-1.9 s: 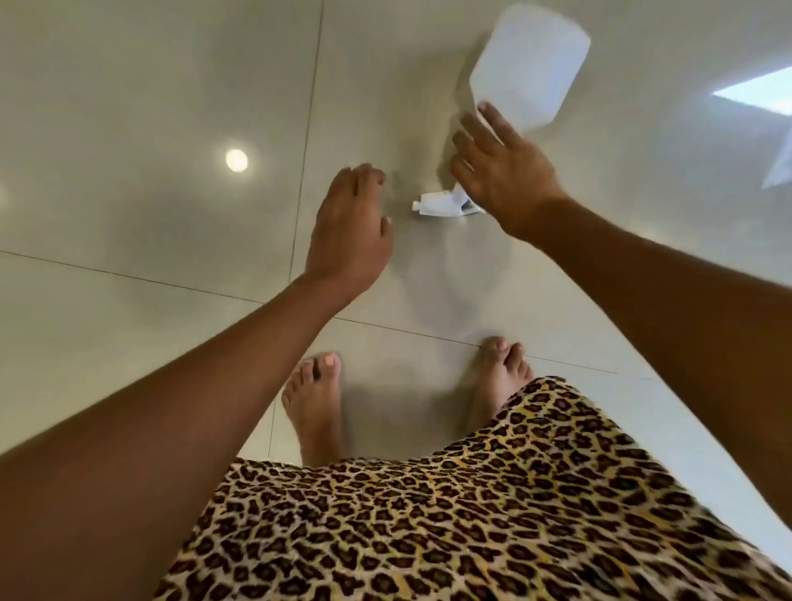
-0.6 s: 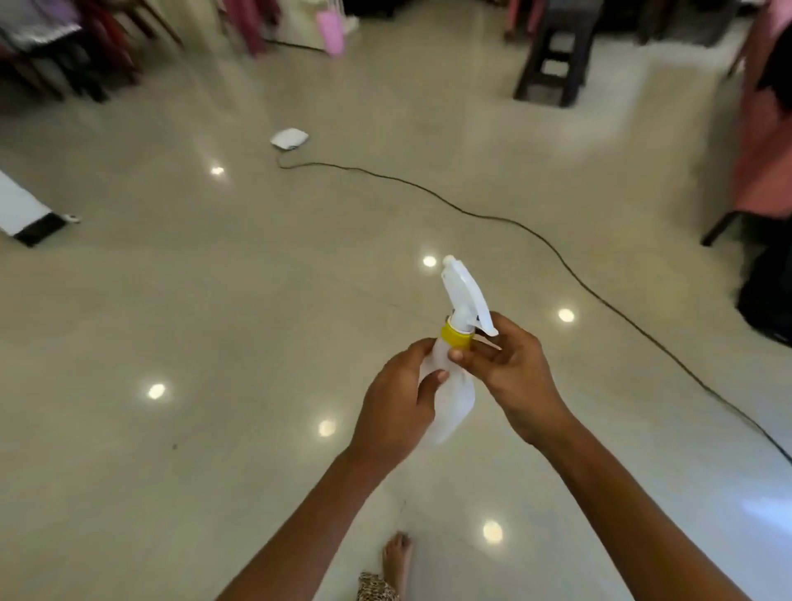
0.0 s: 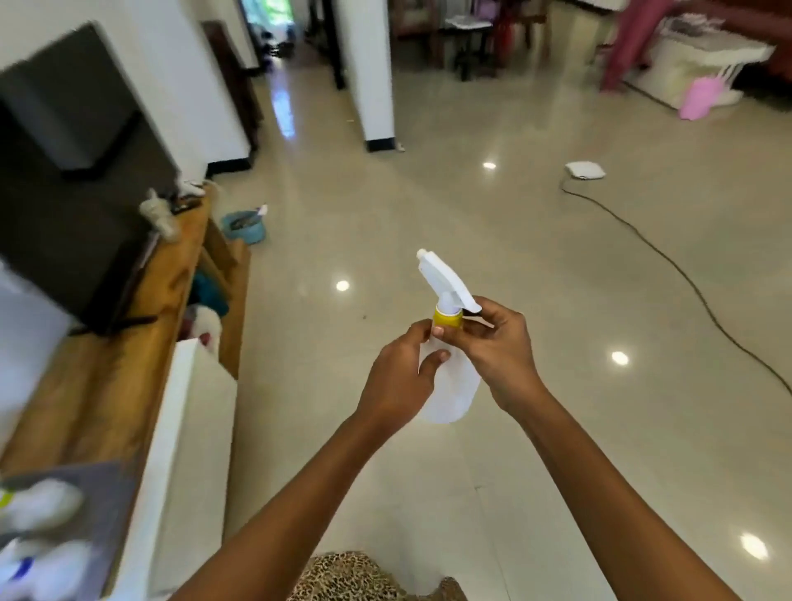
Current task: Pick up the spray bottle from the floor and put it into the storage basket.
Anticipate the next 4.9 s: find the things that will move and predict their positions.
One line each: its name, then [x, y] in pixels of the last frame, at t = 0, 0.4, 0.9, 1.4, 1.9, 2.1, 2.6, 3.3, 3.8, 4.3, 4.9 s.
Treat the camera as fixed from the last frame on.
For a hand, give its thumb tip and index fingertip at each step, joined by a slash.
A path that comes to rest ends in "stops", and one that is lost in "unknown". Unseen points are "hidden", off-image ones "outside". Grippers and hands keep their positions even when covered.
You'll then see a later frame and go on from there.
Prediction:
white spray bottle with yellow collar and white nozzle: [448, 353] [76, 433] outside outside [17, 511] [25, 509] [37, 512] [80, 507] [86, 508] [67, 507] outside
grey plastic storage basket: [68, 533] [68, 533] [68, 533] [68, 533] [68, 533] [68, 533] [68, 533] [46, 543] [71, 552] [42, 564] outside
left hand: [427, 346]/[422, 322] [69, 427]/[53, 400] outside outside outside outside outside outside outside outside outside
right hand: [415, 336]/[425, 310] [15, 427]/[28, 381] outside outside [12, 501]/[6, 506] [22, 496]/[18, 506] [45, 495]/[17, 502] [84, 523]/[122, 505] [111, 524]/[123, 517] [103, 517]/[107, 511] [65, 568]/[62, 565]

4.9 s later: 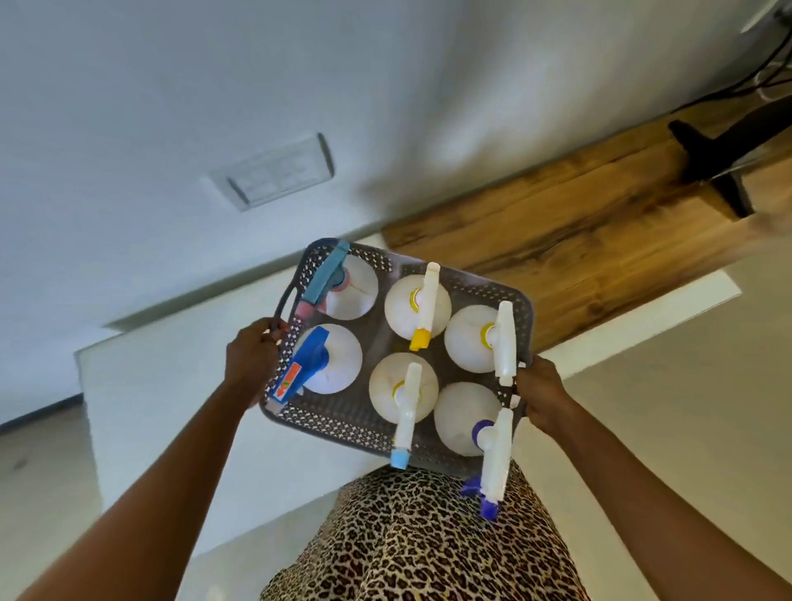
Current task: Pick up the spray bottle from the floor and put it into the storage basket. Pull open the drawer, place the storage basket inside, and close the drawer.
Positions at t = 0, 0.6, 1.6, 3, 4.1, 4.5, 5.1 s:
white spray bottle with yellow collar and white nozzle: [480, 337] [344, 382] [324, 366] stops
grey plastic storage basket: [398, 357] [312, 427] [302, 388] stops
white drawer: hidden hidden hidden [317, 438] [313, 485] [324, 513] outside
left hand: [271, 335]/[287, 326] [171, 492]/[186, 481] [163, 530]/[164, 521] [276, 495]/[308, 464] [282, 563]/[325, 532] [288, 588]/[329, 556] outside
right hand: [503, 373]/[498, 360] [387, 387]/[379, 381] [386, 377]/[381, 396] [384, 455]/[362, 434] [411, 495]/[376, 492] [418, 520]/[384, 517] outside

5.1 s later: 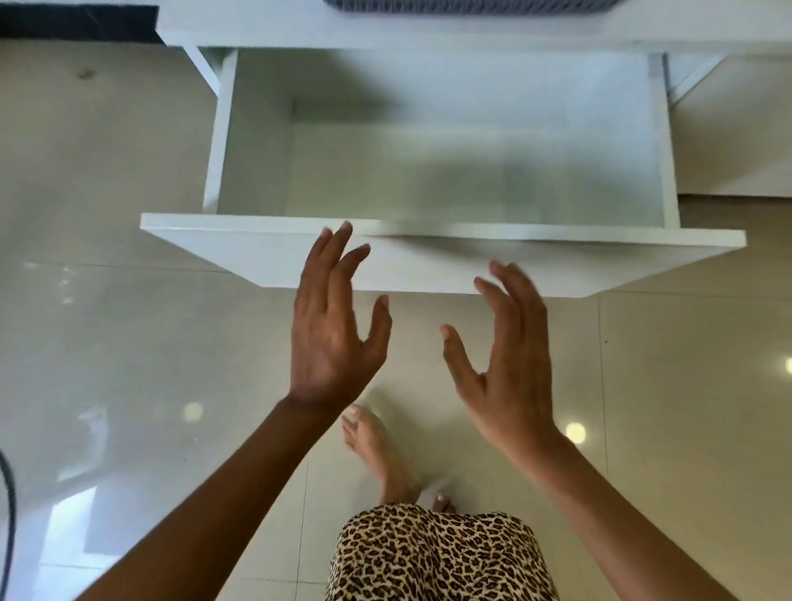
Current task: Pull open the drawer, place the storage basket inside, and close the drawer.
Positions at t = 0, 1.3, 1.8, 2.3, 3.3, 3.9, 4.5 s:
white spray bottle with yellow collar and white nozzle: outside outside outside outside outside outside [556, 165]
grey plastic storage basket: [470, 5] [470, 5] [470, 5] [470, 5] outside [476, 24] [449, 242]
left hand: [386, 285]/[360, 233] [354, 437]/[351, 345] [359, 415]/[348, 330] [315, 68]/[265, 31] outside outside [282, 203]/[302, 211]
right hand: [445, 314]/[478, 265] [470, 411]/[525, 343] [468, 401]/[524, 333] [573, 103]/[622, 62] outside outside [611, 240]/[604, 229]

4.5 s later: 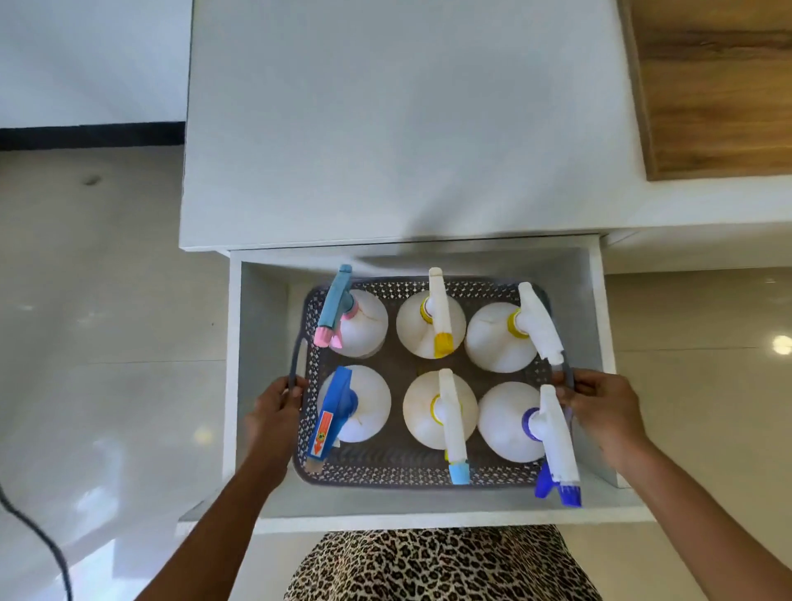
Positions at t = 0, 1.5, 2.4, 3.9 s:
white spray bottle with yellow collar and white nozzle: [509, 332] [466, 331] [466, 331] hidden
grey plastic storage basket: [429, 382] [412, 359] [412, 359] hidden
white drawer: [418, 390] [418, 390] [418, 376] [417, 265]
left hand: [292, 381]/[308, 381] [330, 432]/[308, 409] [421, 548]/[384, 490] [384, 308]/[383, 249]
right hand: [557, 388]/[552, 374] [491, 404]/[509, 374] [416, 550]/[445, 489] [417, 302]/[432, 247]

